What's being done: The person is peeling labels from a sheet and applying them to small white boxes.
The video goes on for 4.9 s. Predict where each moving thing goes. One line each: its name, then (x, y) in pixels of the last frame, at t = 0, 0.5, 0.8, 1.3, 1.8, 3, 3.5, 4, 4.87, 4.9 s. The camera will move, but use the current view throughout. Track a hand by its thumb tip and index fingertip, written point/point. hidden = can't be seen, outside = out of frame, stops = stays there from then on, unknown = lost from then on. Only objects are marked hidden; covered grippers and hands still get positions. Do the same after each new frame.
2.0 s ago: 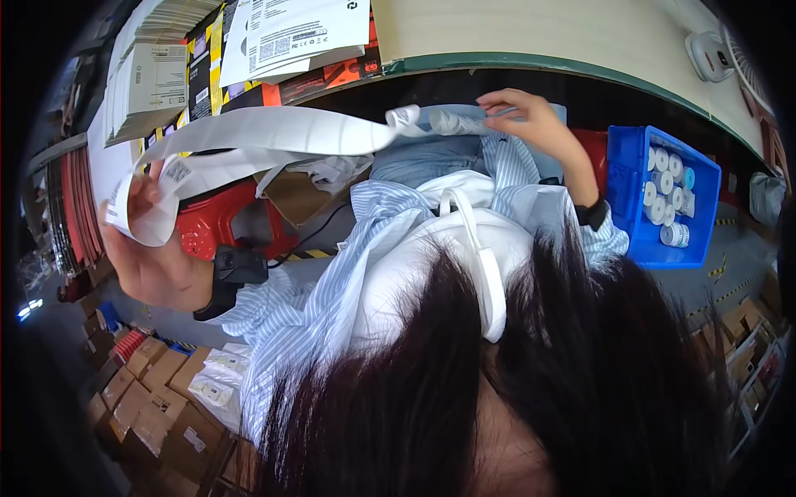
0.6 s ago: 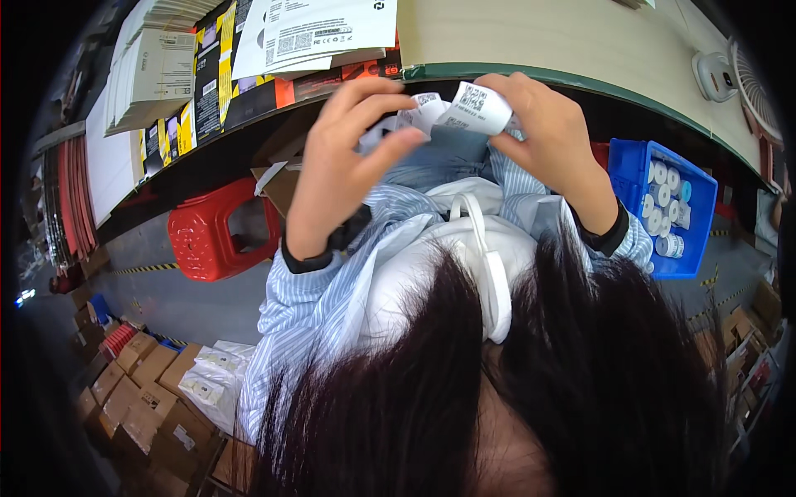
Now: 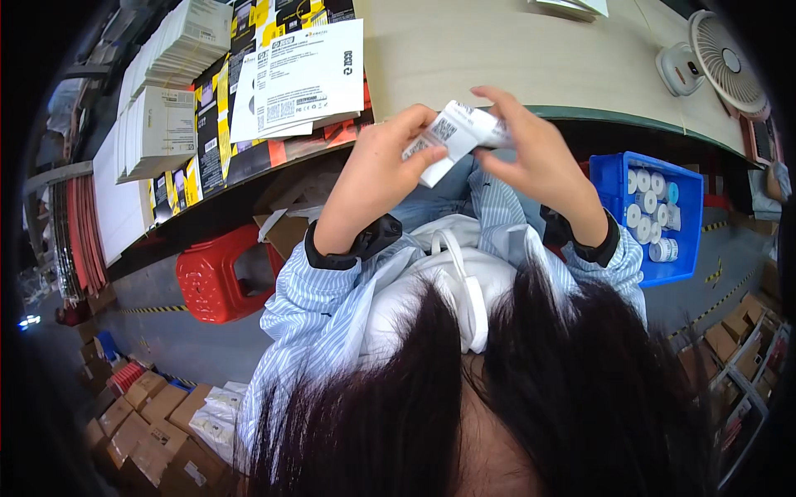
long white strip of QR labels: (444, 139) (476, 137) (504, 136) (488, 166) (453, 113) (368, 122) (353, 136) (317, 114) (483, 129) (483, 127)
small curled roll of label tape: (490, 129) (501, 148) (507, 160) (518, 182) (617, 91) outside outside outside hidden hidden
flat white printed box: (311, 75) (311, 75) (311, 75) (311, 75) (311, 75) (311, 75) (311, 75) (345, 64) (484, 79) (483, 79)
flat white printed box: (261, 89) hidden hidden hidden hidden hidden hidden (286, 61) (436, 59) (436, 59)
stack of flat white boxes: (251, 106) (251, 106) (251, 106) (251, 106) (251, 106) (251, 106) (251, 106) (269, 83) (301, 78) (301, 78)
QR code sticker: hidden hidden hidden hidden hidden hidden (358, 83) (462, 53) (498, 70) (498, 72)
left hand: (443, 156)/(437, 135) (478, 127)/(466, 133) (508, 108)/(506, 134) (501, 149)/(477, 151) (450, 76)/(455, 96) (371, 133)/(352, 89) (333, 151)/(306, 110) (306, 107)/(309, 115) (479, 134)/(476, 125) (477, 132)/(474, 123)
right hand: (479, 155)/(479, 107) (490, 126)/(489, 124) (517, 123)/(515, 123) (505, 153)/(500, 155) (630, 57)/(624, 56) (391, 125)/(379, 111) (380, 101)/(377, 113) (477, 55)/(468, 47) (504, 73)/(509, 61) (502, 73)/(507, 62)

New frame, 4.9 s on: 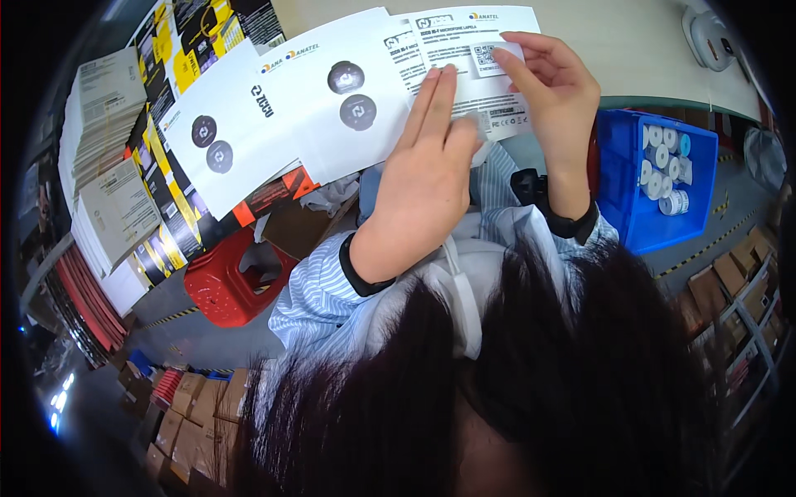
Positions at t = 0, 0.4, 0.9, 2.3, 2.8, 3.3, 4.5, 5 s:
long white strip of QR labels: (480, 139) (481, 141) (495, 130) (461, 100) (453, 125) (432, 130) (496, 176) (494, 173)
flat white printed box: (473, 68) (476, 68) (470, 64) (594, 46) stops
flat white printed box: (402, 52) (402, 52) (402, 52) (402, 52) (402, 52) (402, 52) (485, 72) (482, 71)
QR code sticker: (494, 58) (487, 76) (485, 73) hidden (592, 56) stops
QR code sticker: hidden hidden hidden hidden hidden (455, 121) (507, 72) (500, 71)
left hand: (473, 146)/(467, 134) (470, 140)/(460, 138) (471, 152)/(473, 129) (429, 117)/(426, 113) (439, 130)/(444, 112) (450, 131)/(448, 111) (505, 222)/(503, 174) (507, 223)/(499, 173)
right hand: (498, 56)/(504, 36) (493, 73)/(499, 56) (493, 71)/(499, 51) (525, 119)/(533, 54) (468, 145)/(485, 68) (473, 124)/(475, 108) (524, 61)/(522, 51) (500, 66)/(509, 58)

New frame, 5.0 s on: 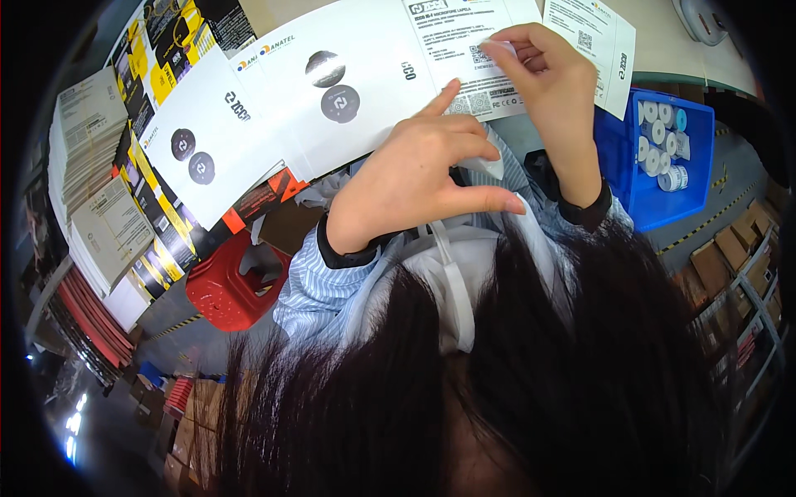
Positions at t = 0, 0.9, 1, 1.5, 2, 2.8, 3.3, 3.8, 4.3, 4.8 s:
long white strip of QR labels: (485, 162) (398, 294) (401, 297) (432, 272) (417, 166) (454, 183) (443, 159) (426, 108) (446, 94) (448, 108)
flat white printed box: (466, 56) (520, 16) stops
flat white printed box: (338, 84) (331, 82) (322, 68) (397, 60) (397, 60) (397, 60) (397, 60) (397, 60) (386, 22) (386, 24)
QR code sticker: hidden hidden hidden hidden hidden hidden hidden (438, 96) (419, 25) (416, 28)
left hand: (502, 213)/(491, 161) (402, 340)/(397, 308) (400, 357)/(401, 313) (427, 307)/(431, 276) (422, 212)/(409, 142) (414, 227)/(435, 185) (435, 168)/(435, 122) (428, 118)/(410, 118) (424, 126)/(428, 117) (424, 125)/(428, 118)
right hand: (485, 49)/(494, 41) (358, 127)/(319, 74) (365, 115)/(351, 51) (491, 85)/(444, 60) (452, 172)/(449, 137) (490, 175)/(435, 174) (438, 69)/(425, 16) (464, 92)/(462, 76) (434, 20)/(436, 18) (432, 24)/(441, 12)

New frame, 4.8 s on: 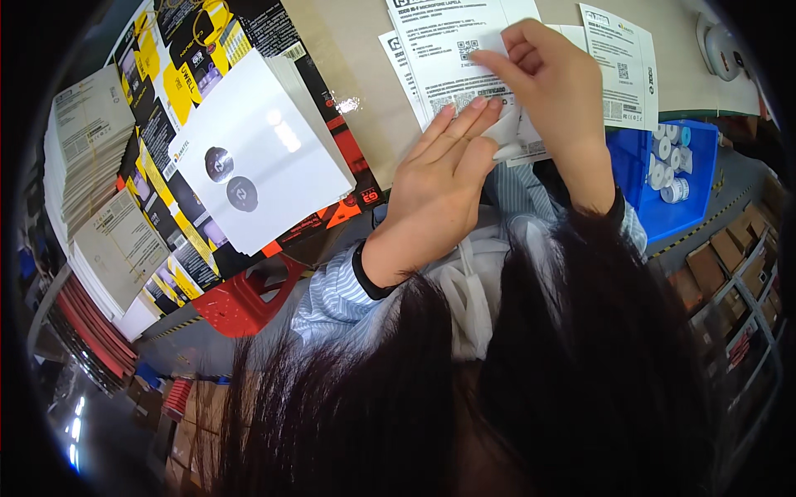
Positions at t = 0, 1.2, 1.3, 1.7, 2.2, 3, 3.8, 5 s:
long white strip of QR labels: (505, 143) (523, 160) (517, 166) (500, 155) (512, 144) (509, 158) (461, 172) (526, 188)
flat white printed box: (460, 52) (618, 52) (629, 70) (629, 70) (629, 70) (629, 70) hidden hidden
flat white printed box: (398, 62) (398, 62) (398, 62) (398, 62) (398, 62) (476, 65) (606, 68) (614, 53)
flat white printed box: (423, 56) (423, 56) (423, 56) (423, 56) (423, 56) (423, 56) (423, 56) (479, 82)
QR code sticker: (471, 51) (612, 39) (614, 45) (614, 45) (614, 45) (614, 45) hidden hidden
QR code sticker: hidden hidden hidden (514, 139) (548, 32) (488, 59) (614, 62) (618, 58)
left hand: (480, 157)/(486, 151) (511, 166)/(497, 167) (507, 158)/(491, 161) (519, 148)/(513, 120) (517, 144)/(495, 134) (512, 169)/(485, 153) (447, 169)/(433, 147) (512, 213)/(490, 204)
right hand: (490, 51)/(497, 38) (657, 93)/(667, 79) (616, 114)/(617, 88) (543, 151)/(543, 136) (598, 43)/(593, 32) (509, 59)/(531, 43) (632, 115)/(627, 92) (506, 64)/(507, 60)

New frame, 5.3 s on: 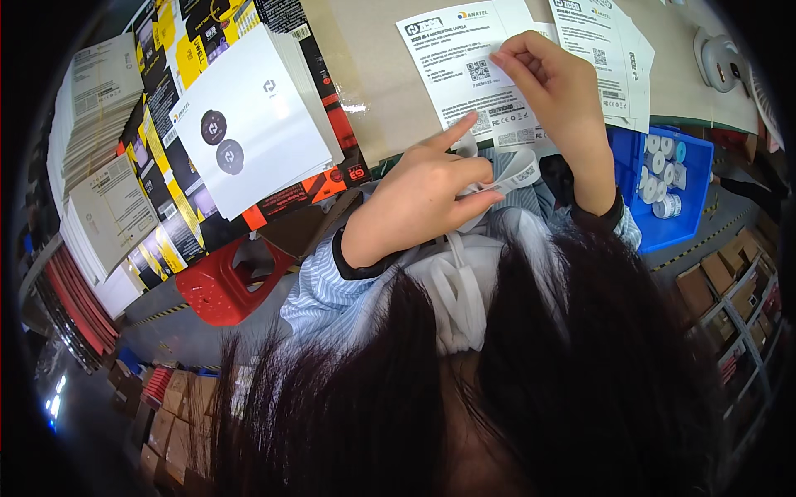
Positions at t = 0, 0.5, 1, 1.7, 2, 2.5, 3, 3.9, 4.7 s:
long white strip of QR labels: (510, 176) (511, 174) (255, 154) (288, 156) (214, 242) (226, 190) (312, 161) (463, 160) (450, 178)
stack of flat white boxes: (251, 124) (251, 124) (265, 114) (269, 69) (271, 100) (244, 134) (256, 131) (236, 149) (236, 149)
flat white printed box: hidden hidden hidden hidden hidden hidden (312, 100) (442, 77) (419, 85)
QR code sticker: hidden hidden hidden hidden hidden hidden hidden (476, 145) (450, 91)
left hand: (496, 200)/(473, 190) (494, 200)/(470, 189) (243, 161)/(208, 135) (254, 161)/(245, 131) (170, 259)/(161, 223) (192, 181)/(199, 158) (292, 174)/(286, 159) (466, 164)/(448, 134) (455, 178)/(432, 177)
right hand: (494, 58)/(499, 54) (509, 46)/(535, 27) (317, 51)/(300, 64) (292, 126)/(305, 61) (266, 164)/(232, 123) (291, 129)/(307, 54) (385, 89)/(376, 46) (493, 151)/(488, 116) (477, 68)/(477, 59)

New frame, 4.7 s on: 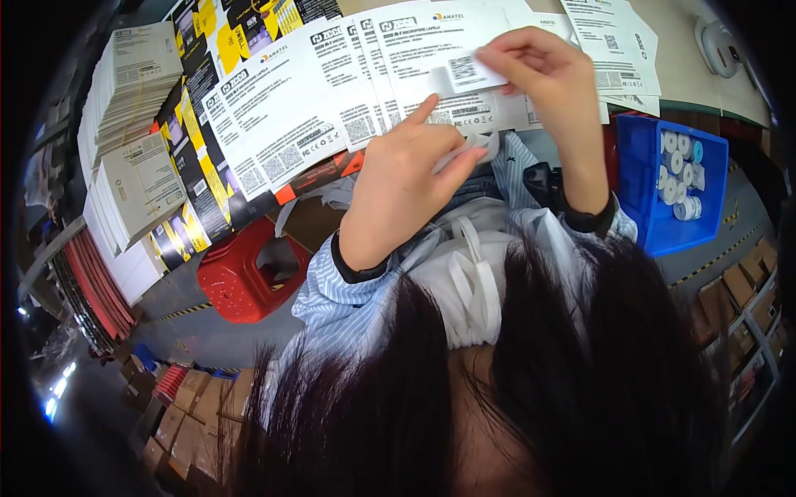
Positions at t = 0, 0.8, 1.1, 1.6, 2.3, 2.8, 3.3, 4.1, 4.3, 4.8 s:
long white strip of QR labels: (473, 149) (463, 155) (410, 150) (419, 129) (464, 167) (468, 168) (469, 170) (438, 146) (425, 132) (426, 147)
flat white printed box: (442, 62) (441, 71) (459, 55) (505, 46) (550, 40) (545, 27) (545, 27) hidden hidden hidden
flat white printed box: (371, 43) (371, 43) (371, 43) (371, 43) (436, 65) (433, 69) (438, 68) (550, 50) stops
flat white printed box: (356, 50) (356, 50) (356, 50) (356, 50) (356, 50) (356, 50) (356, 50) (356, 50) (356, 50) (421, 65)
QR code sticker: (470, 72) (451, 72) hidden hidden hidden hidden hidden hidden hidden hidden
QR code sticker: hidden hidden hidden (453, 119) (457, 82) (459, 66) (458, 66) (564, 69) (564, 69) hidden
QR code sticker: hidden hidden hidden hidden hidden hidden hidden hidden (455, 125) (482, 44)
left hand: (478, 149)/(456, 148) (468, 155)/(448, 154) (415, 144)/(401, 149) (443, 128)/(422, 88) (462, 161)/(444, 158) (465, 165)/(443, 165) (463, 168)/(441, 164) (438, 153)/(418, 150) (439, 141)/(421, 120) (439, 142)/(432, 137)
right hand: (492, 51)/(492, 45) (467, 56)/(487, 20) (471, 107)/(429, 59) (474, 126)/(474, 108) (491, 91)/(482, 37) (481, 55)/(480, 49) (461, 60)/(488, 46) (487, 116)/(483, 85) (471, 134)/(474, 115) (507, 47)/(500, 31)

